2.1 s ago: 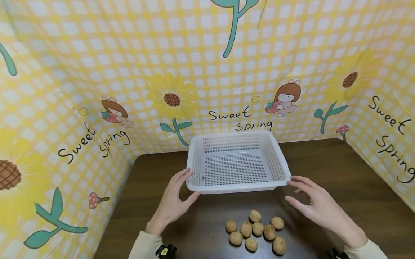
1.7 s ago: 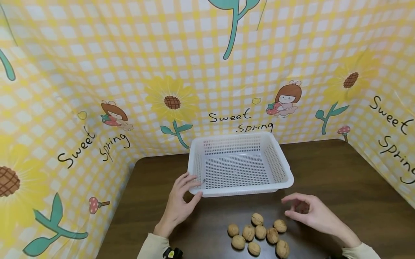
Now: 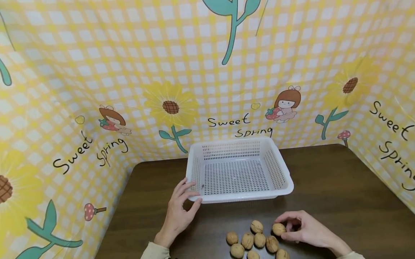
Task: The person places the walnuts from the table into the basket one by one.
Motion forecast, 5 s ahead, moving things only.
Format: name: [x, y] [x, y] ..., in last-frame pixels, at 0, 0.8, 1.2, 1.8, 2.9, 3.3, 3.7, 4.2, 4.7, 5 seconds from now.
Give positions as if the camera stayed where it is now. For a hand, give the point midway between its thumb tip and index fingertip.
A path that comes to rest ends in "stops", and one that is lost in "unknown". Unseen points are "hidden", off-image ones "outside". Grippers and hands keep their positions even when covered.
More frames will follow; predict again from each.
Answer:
light brown walnut: [279, 229] [269, 191] [258, 163] [246, 153] [236, 167] stops
right hand: [271, 228] [262, 189] [251, 162] [237, 150] [229, 165] [227, 160] [230, 155] [238, 187] [261, 223] [265, 229]

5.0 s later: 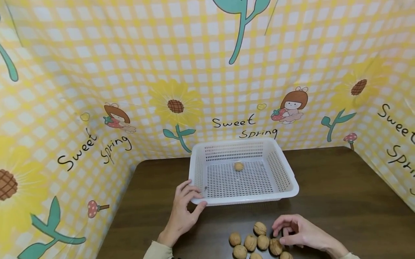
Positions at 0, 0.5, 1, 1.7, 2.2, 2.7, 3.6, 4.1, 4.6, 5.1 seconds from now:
light brown walnut: [260, 229] [260, 229] [260, 228] [260, 229] [261, 229] [263, 228] [261, 201] [251, 148] [245, 156] [247, 166]
right hand: [269, 232] [259, 224] [254, 225] [254, 227] [255, 226] [256, 225] [255, 198] [244, 146] [238, 155] [238, 164]

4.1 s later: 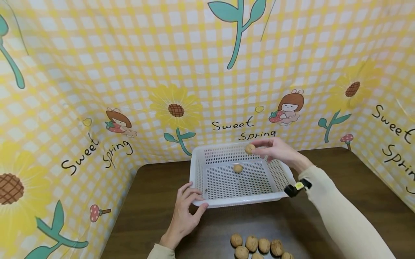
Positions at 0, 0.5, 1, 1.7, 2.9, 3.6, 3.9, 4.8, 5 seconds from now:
light brown walnut: [250, 149] [244, 158] [246, 168] stops
right hand: [243, 148] [237, 157] [238, 166] [240, 163] [236, 218] [231, 235] [230, 236] [243, 240] [246, 241]

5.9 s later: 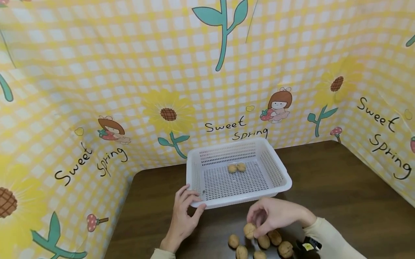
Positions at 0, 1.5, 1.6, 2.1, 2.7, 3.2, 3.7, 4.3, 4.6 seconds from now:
light brown walnut: [250, 230] [221, 162] [221, 164] [225, 169] stops
right hand: [244, 227] [215, 161] [215, 163] [219, 169] [221, 153] [220, 220] [224, 234] [225, 239] [225, 239]

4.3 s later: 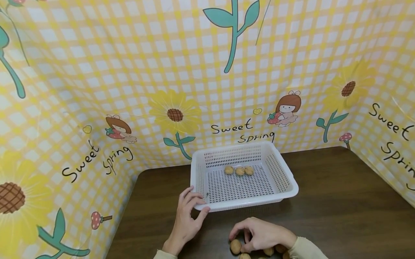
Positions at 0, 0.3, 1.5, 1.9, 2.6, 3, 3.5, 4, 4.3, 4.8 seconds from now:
light brown walnut: [235, 247] [235, 247] [218, 160] [228, 163] [232, 178] stops
right hand: [228, 243] [228, 243] [213, 159] [220, 160] [225, 176] [223, 172] [236, 183] [260, 226] [269, 224] [272, 235]

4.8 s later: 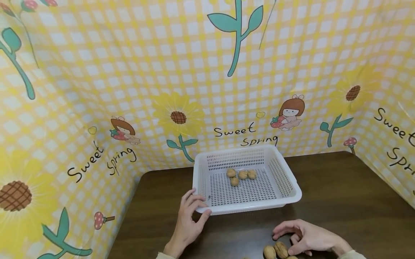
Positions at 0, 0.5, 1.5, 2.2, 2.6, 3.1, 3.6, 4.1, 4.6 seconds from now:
darker brown walnut: [281, 250] [281, 249] [279, 212] [248, 162] [245, 180] stops
right hand: [274, 239] [273, 244] [270, 209] [241, 160] [235, 178] [235, 179] [242, 175] [259, 240] [261, 247]

